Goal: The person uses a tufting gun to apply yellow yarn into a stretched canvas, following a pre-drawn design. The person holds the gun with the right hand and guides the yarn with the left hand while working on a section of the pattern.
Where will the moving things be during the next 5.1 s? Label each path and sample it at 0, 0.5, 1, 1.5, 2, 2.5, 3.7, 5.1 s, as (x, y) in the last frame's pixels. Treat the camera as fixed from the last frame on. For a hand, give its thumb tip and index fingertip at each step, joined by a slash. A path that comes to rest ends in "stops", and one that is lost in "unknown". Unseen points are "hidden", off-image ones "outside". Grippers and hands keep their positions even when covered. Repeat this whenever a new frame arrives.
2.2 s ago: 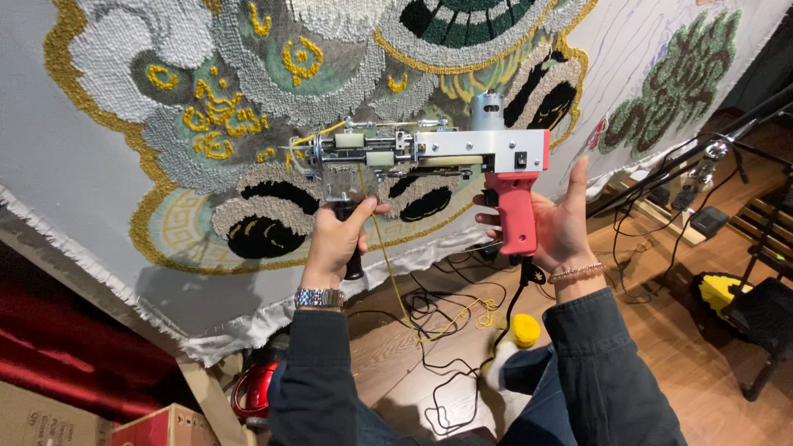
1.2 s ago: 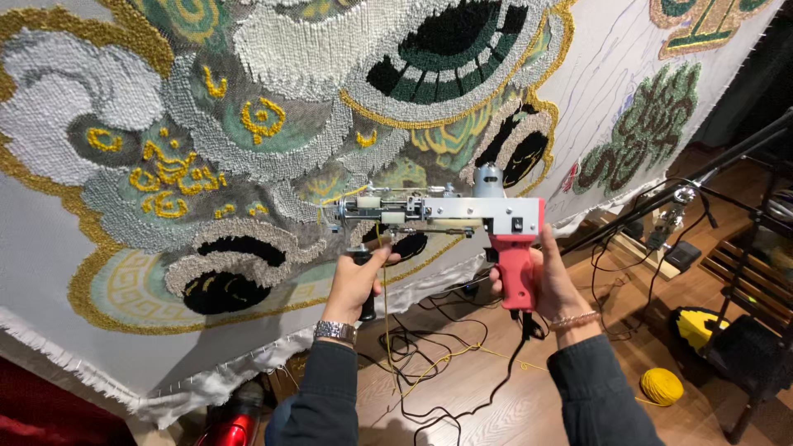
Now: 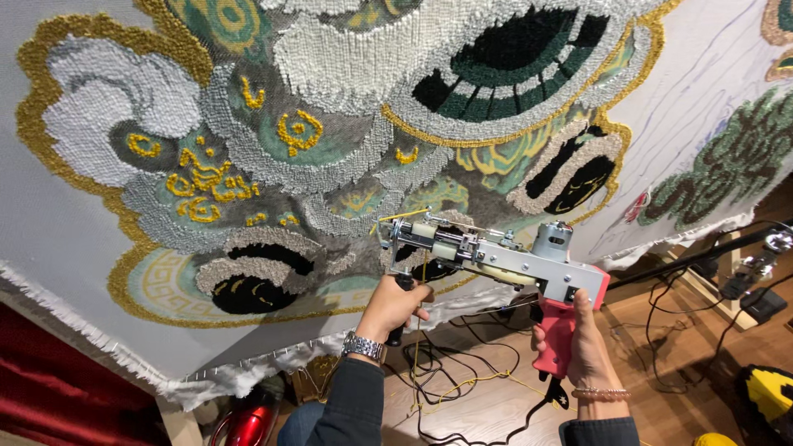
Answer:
tufting gun with pink handle: (508, 261) (510, 267) (495, 265) (469, 250) (468, 248) (468, 246) (427, 250) (432, 247)
left hand: (428, 289)/(424, 297) (425, 298)/(420, 303) (419, 286)/(409, 303) (397, 264)/(392, 280) (398, 263)/(391, 283) (396, 261)/(388, 278) (339, 249)/(332, 256) (336, 247)/(329, 254)
right hand: (584, 292)/(539, 303) (588, 295)/(540, 307) (567, 290)/(531, 302) (527, 276)/(505, 295) (529, 275)/(505, 294) (524, 272)/(501, 293) (426, 298)/(431, 304) (430, 290)/(439, 302)

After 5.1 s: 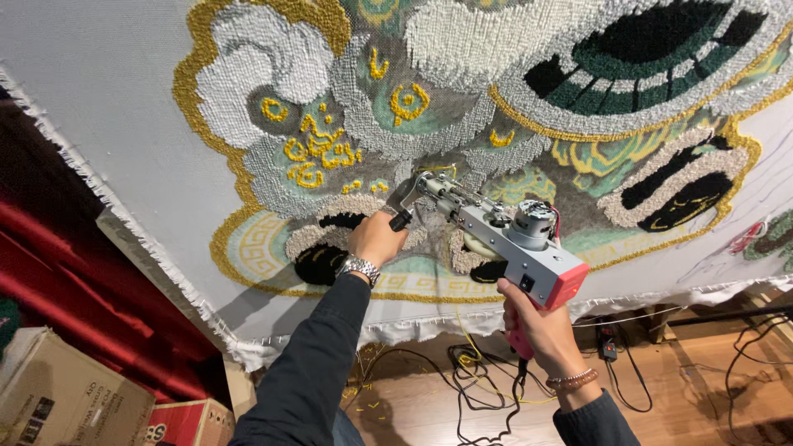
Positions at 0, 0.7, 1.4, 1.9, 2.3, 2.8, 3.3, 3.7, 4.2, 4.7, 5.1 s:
tufting gun with pink handle: (506, 244) (536, 248) (553, 258) (544, 257) (538, 252) (505, 239) (508, 240) (512, 238) (543, 241) (561, 249) (566, 251)
left hand: (405, 232)/(397, 237) (463, 240)/(463, 231) (471, 257)/(465, 267) (452, 265)/(452, 269) (451, 260)/(454, 260) (430, 233)/(417, 244) (426, 225)/(413, 235) (428, 224)/(416, 237) (462, 239)/(462, 226) (482, 242)/(473, 227) (484, 248)/(477, 244)
right hand: (503, 286)/(509, 299) (557, 298)/(538, 295) (585, 311)/(563, 312) (567, 304)/(542, 306) (557, 298)/(535, 302) (511, 284)/(512, 289) (514, 281)/(520, 293) (519, 281)/(519, 293) (570, 290)/(543, 291) (589, 301)/(554, 301) (598, 308)/(560, 307)

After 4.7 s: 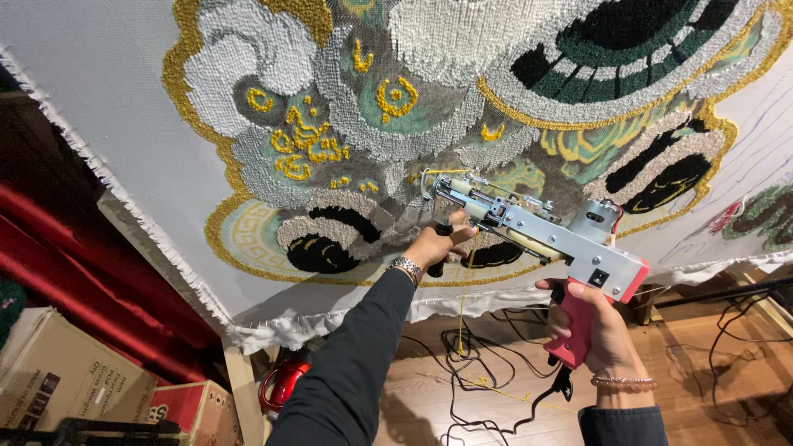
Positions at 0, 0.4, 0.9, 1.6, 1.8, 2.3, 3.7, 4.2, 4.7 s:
tufting gun with pink handle: (548, 237) (553, 239) (555, 249) (529, 251) (529, 250) (527, 246) (491, 241) (499, 238) (513, 235)
left hand: (471, 232)/(462, 218) (473, 238)/(467, 235) (467, 245)/(460, 251) (437, 261)/(435, 266) (436, 266)/(432, 271) (437, 255)/(431, 262) (414, 224)/(396, 232) (415, 222)/(402, 231) (432, 227)/(421, 231)
right hand: (575, 286)/(541, 288) (584, 294)/(547, 293) (587, 303)/(545, 300) (560, 297)/(522, 299) (559, 298)/(520, 300) (555, 292)/(518, 295) (493, 288)/(484, 291) (501, 285)/(494, 292) (523, 284)/(514, 290)

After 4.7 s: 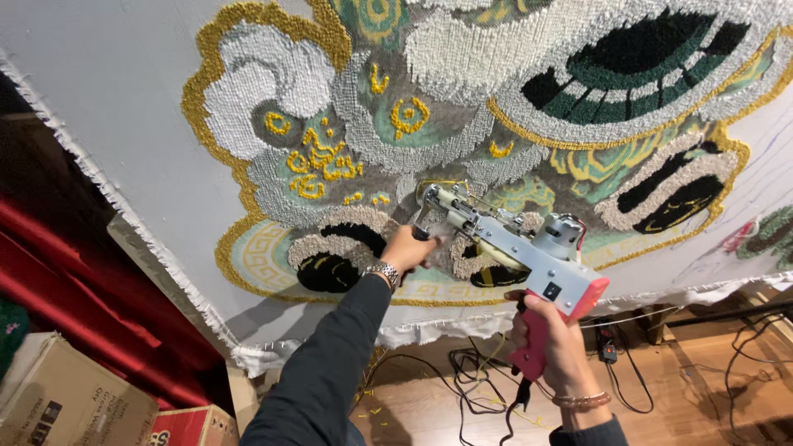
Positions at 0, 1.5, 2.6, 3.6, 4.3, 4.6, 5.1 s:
tufting gun with pink handle: (520, 250) (575, 271) (561, 277) (562, 298) (561, 288) (558, 280) (551, 263)
left hand: (439, 241)/(429, 245) (418, 203)/(413, 205) (468, 261)/(468, 256) (476, 280)/(473, 285) (478, 270)/(475, 277) (476, 264)/(468, 274) (470, 254)/(464, 259)
right hand: (531, 300)/(523, 305) (599, 334)/(558, 321) (598, 337)/(553, 331) (590, 360)/(545, 349) (588, 347)/(543, 339) (585, 338)/(540, 331) (566, 314)/(528, 311)

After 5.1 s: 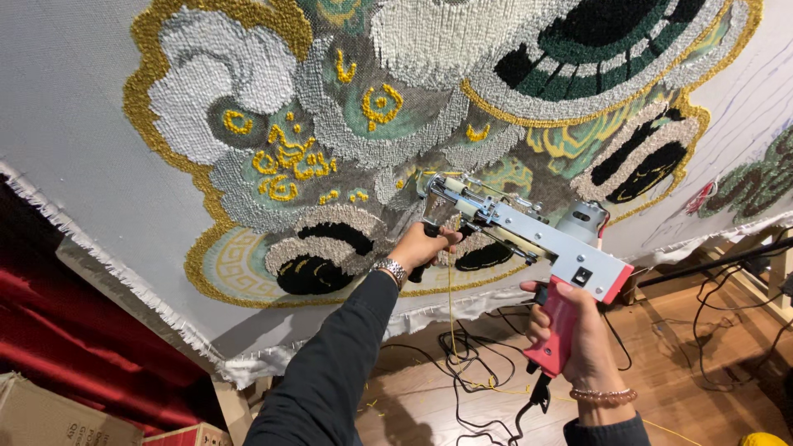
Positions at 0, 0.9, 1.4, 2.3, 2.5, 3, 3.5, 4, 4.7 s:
tufting gun with pink handle: (540, 238) (497, 233) (500, 228) (507, 232) (509, 235) (506, 236) (506, 237) (534, 242) (581, 246)
left hand: (459, 237)/(453, 243) (416, 218)/(401, 229) (417, 215)/(400, 225) (409, 215)/(395, 216) (408, 214)/(394, 213) (408, 214)/(395, 214) (406, 218)/(394, 217) (461, 243)/(453, 223) (489, 253)/(491, 256)
right hand: (563, 287)/(524, 288) (498, 281)/(489, 281) (510, 276)/(491, 285) (529, 269)/(498, 279) (532, 272)/(496, 276) (534, 269)/(503, 277) (534, 273)/(503, 281) (580, 293)/(538, 296) (615, 324)/(575, 306)

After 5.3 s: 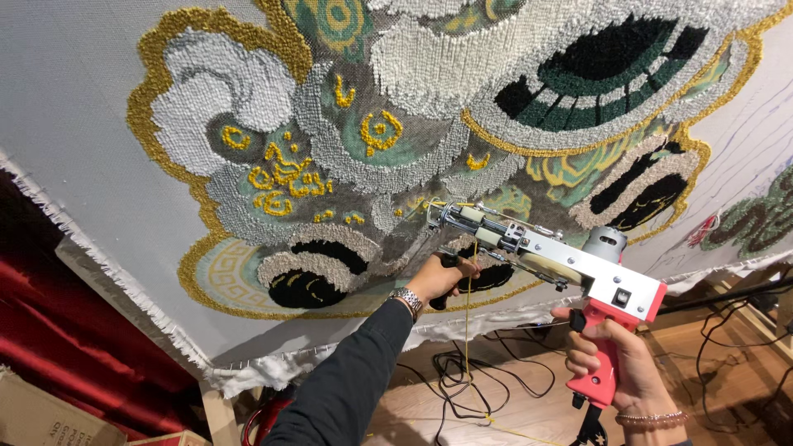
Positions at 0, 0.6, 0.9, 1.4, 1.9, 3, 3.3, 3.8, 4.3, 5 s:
tufting gun with pink handle: (563, 259) (554, 251) (537, 245) (524, 242) (521, 245) (501, 240) (501, 242) (500, 249) (526, 248) (590, 250)
left hand: (472, 266)/(475, 273) (467, 259)/(471, 261) (461, 250)/(465, 250) (453, 252)/(458, 251) (453, 248)/(445, 254) (438, 230)/(425, 249) (438, 229)/(426, 243) (437, 232)/(426, 245) (469, 240)/(471, 241) (498, 252)/(497, 244)
right hand: (590, 327)/(556, 314) (574, 320)/(542, 307) (553, 311)/(527, 295) (534, 308)/(515, 291) (530, 302)/(515, 294) (532, 301)/(529, 282) (549, 295)/(552, 276) (556, 304)/(547, 262) (585, 308)/(579, 251) (627, 317)/(601, 281)

